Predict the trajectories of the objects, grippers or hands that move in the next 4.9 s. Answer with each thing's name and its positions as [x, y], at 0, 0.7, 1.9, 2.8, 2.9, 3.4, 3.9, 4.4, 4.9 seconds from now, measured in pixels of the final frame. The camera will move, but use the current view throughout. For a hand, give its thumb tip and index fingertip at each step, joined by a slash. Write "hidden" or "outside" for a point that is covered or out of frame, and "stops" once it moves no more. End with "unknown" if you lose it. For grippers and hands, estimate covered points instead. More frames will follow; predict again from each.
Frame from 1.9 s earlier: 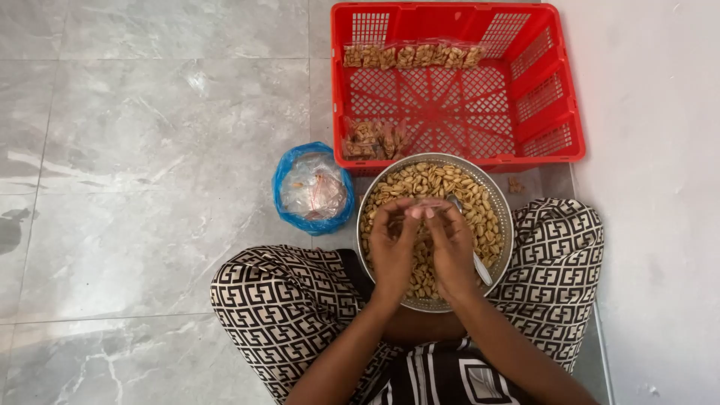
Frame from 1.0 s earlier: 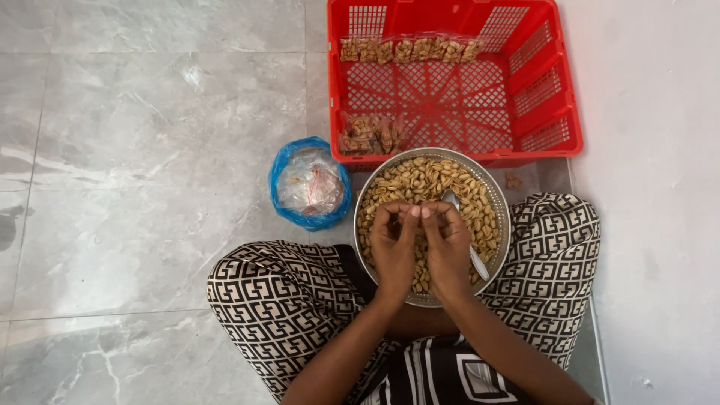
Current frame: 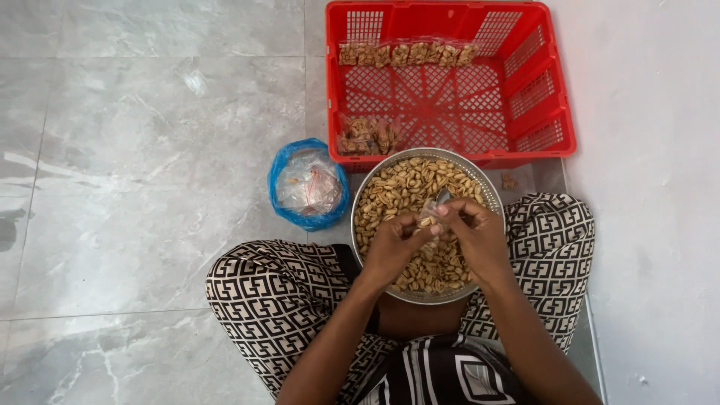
small clear packet of peanuts: [430, 222] [419, 216] [479, 130] [486, 58] [483, 59] [475, 59] stops
left hand: [443, 228]/[439, 225] [413, 212]/[418, 216] [327, 168]/[344, 170] [355, 161]/[361, 164] [355, 161]/[362, 165] [354, 158]/[363, 162] [356, 159]/[365, 162] [356, 159]/[363, 162] [335, 171]/[344, 170]
right hand: [438, 205]/[435, 211] [442, 207]/[438, 218] [501, 112]/[500, 114] [500, 39]/[493, 42] [494, 41]/[491, 40] [490, 40]/[486, 39] [492, 39]/[486, 37] [508, 43]/[509, 28] [553, 134]/[552, 111]

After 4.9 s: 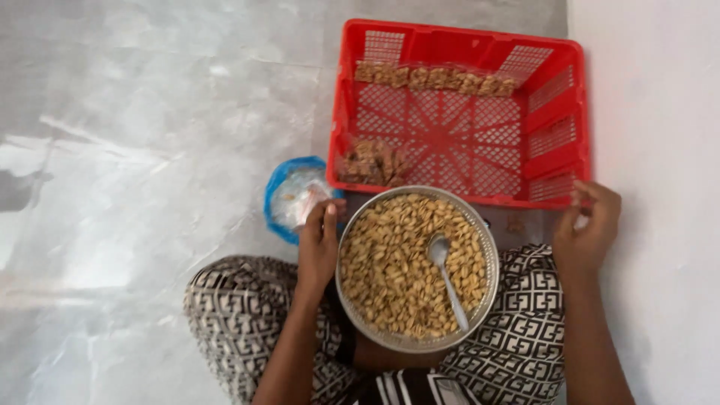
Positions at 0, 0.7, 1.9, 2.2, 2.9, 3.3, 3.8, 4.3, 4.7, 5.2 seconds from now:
small clear zip bag: hidden hidden [393, 248] [440, 282] [445, 274] [436, 274] [440, 278] [438, 274] [429, 276] [438, 263]
left hand: [331, 208]/[342, 205] [306, 190]/[314, 176] [387, 229]/[394, 231] [436, 271]/[438, 250] [421, 267]/[413, 252] [444, 285]/[442, 257] [439, 279]/[439, 253] [440, 284]/[434, 254] [407, 265]/[414, 275] [379, 251]/[386, 254]
right hand: [575, 206]/[578, 183] [565, 231]/[571, 210] [526, 241]/[513, 233] [455, 273]/[449, 268] [473, 270]/[462, 275] [456, 273]/[452, 276] [454, 282]/[453, 275] [455, 274]/[441, 273] [454, 280]/[432, 274] [467, 269]/[448, 262]

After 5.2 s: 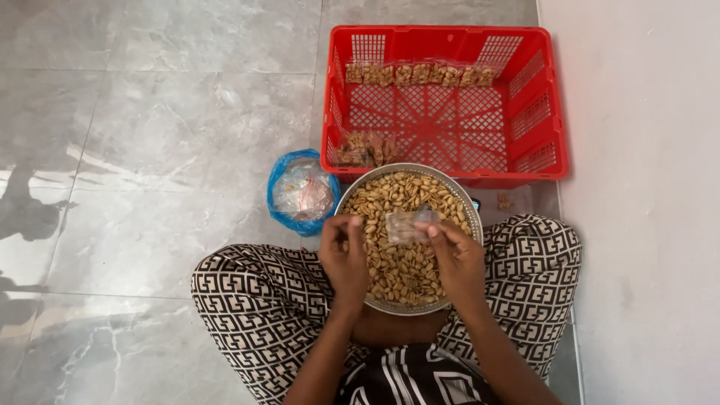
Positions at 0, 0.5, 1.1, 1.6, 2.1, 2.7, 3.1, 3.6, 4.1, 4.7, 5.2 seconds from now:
small clear zip bag: [409, 227] [397, 231] [370, 220] [370, 223] [372, 225] [369, 225] [372, 227] [377, 232] stops
metal spoon: [436, 240] [436, 240] [442, 252] [466, 244] [467, 263] [443, 243] [453, 237] [435, 221] [442, 214] [435, 230] [454, 225]
left hand: [352, 217]/[359, 219] [415, 234]/[412, 204] [389, 225]/[374, 197] [391, 230]/[376, 202] [391, 230]/[377, 205] [390, 232]/[376, 206] [394, 234]/[380, 206] stops
right hand: [436, 228]/[420, 226] [410, 233]/[400, 221] [446, 274]/[447, 253] [501, 237]/[489, 235] [500, 238]/[489, 249] [469, 237]/[456, 235] [500, 236]/[480, 229] [474, 231]/[458, 220] [479, 226]/[467, 213] [464, 228]/[449, 227] [497, 229]/[480, 226]

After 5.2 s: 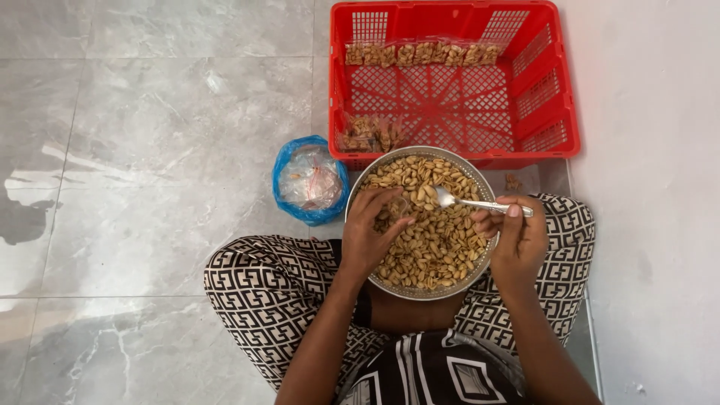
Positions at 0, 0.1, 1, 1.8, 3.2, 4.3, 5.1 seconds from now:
small clear zip bag: [395, 210] [395, 211] [393, 211] [378, 204] [400, 222] [412, 230] [415, 225]
metal spoon: [472, 204] [468, 202] [468, 196] [465, 212] [445, 213] [483, 199] [457, 215]
left hand: [412, 217]/[400, 189] [411, 217]/[400, 188] [413, 218]/[401, 186] [391, 210]/[387, 174] [384, 205]/[411, 190] [400, 215]/[425, 204] [408, 218]/[433, 213]
right hand: [517, 205]/[498, 204] [513, 205]/[495, 201] [501, 205]/[486, 195] [502, 208]/[484, 206] [489, 225]/[470, 217] [445, 211]/[448, 197] [428, 222]/[431, 218]

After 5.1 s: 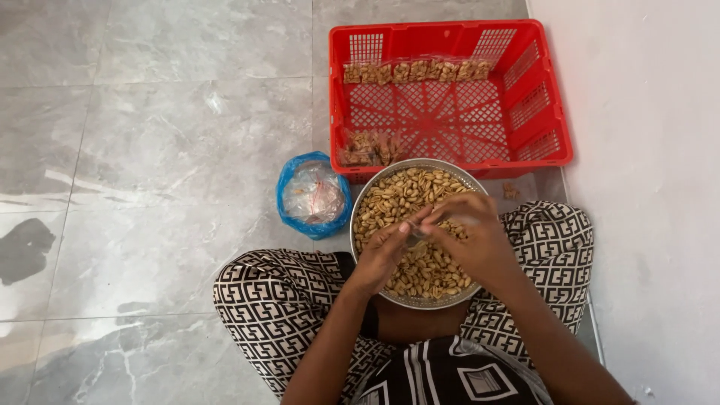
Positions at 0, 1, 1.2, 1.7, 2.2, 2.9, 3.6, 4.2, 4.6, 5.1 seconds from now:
small clear zip bag: [415, 231] [419, 234] [419, 228] [406, 230] [391, 224] [402, 228] [401, 229] [408, 232] [413, 226] [414, 228]
metal spoon: [456, 219] [453, 229] [524, 197] [464, 233] [441, 253] [441, 214] [447, 219] [474, 211] [473, 217] [443, 230]
left hand: [408, 223]/[433, 218] [412, 225]/[429, 208] [427, 239]/[428, 200] [383, 211]/[418, 200] [379, 213]/[398, 195] [391, 216]/[411, 207] [379, 210]/[409, 202] [414, 234]/[421, 207] [407, 223]/[419, 215] [416, 223]/[413, 214]
right hand: [428, 227]/[431, 223] [434, 226]/[430, 229] [523, 190]/[501, 198] [466, 237]/[468, 238] [454, 255]/[445, 244] [458, 225]/[447, 208] [460, 227]/[446, 211] [486, 220]/[477, 208] [485, 225]/[477, 209] [444, 238]/[440, 219]

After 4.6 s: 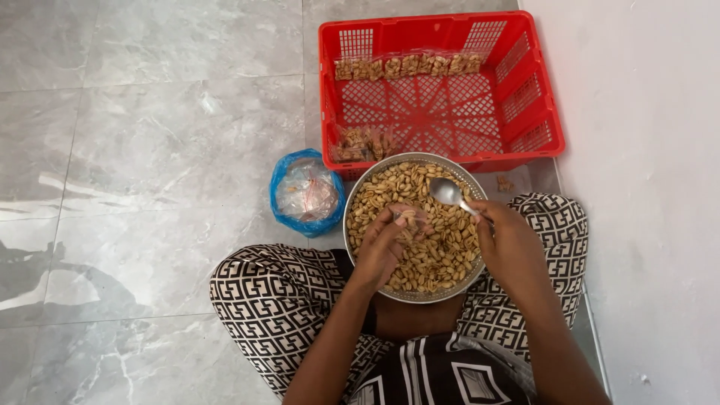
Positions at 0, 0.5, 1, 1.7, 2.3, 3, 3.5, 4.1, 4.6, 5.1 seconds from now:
small clear zip bag: [411, 220] [412, 222] [422, 221] [422, 224] [420, 217] [418, 220] [423, 219] [423, 220] [427, 218] [426, 214]
metal spoon: [470, 209] [441, 223] [433, 217] stops
left hand: [405, 217]/[417, 209] [414, 217]/[411, 208] [417, 216]/[421, 211] [414, 217]/[423, 216] [416, 215]/[417, 211] [411, 214]/[417, 213] [425, 217]/[425, 204] [430, 225]/[429, 203] [430, 226]/[424, 199] [423, 220]/[422, 198]
right hand: [483, 217]/[474, 202] [442, 231]/[438, 213] [420, 224]/[422, 217] [429, 221]/[427, 223] [427, 220]/[423, 222] [421, 221]/[417, 224] [428, 215]/[427, 225] [426, 215]/[422, 219] [445, 203]/[433, 209] [427, 213]/[421, 210]

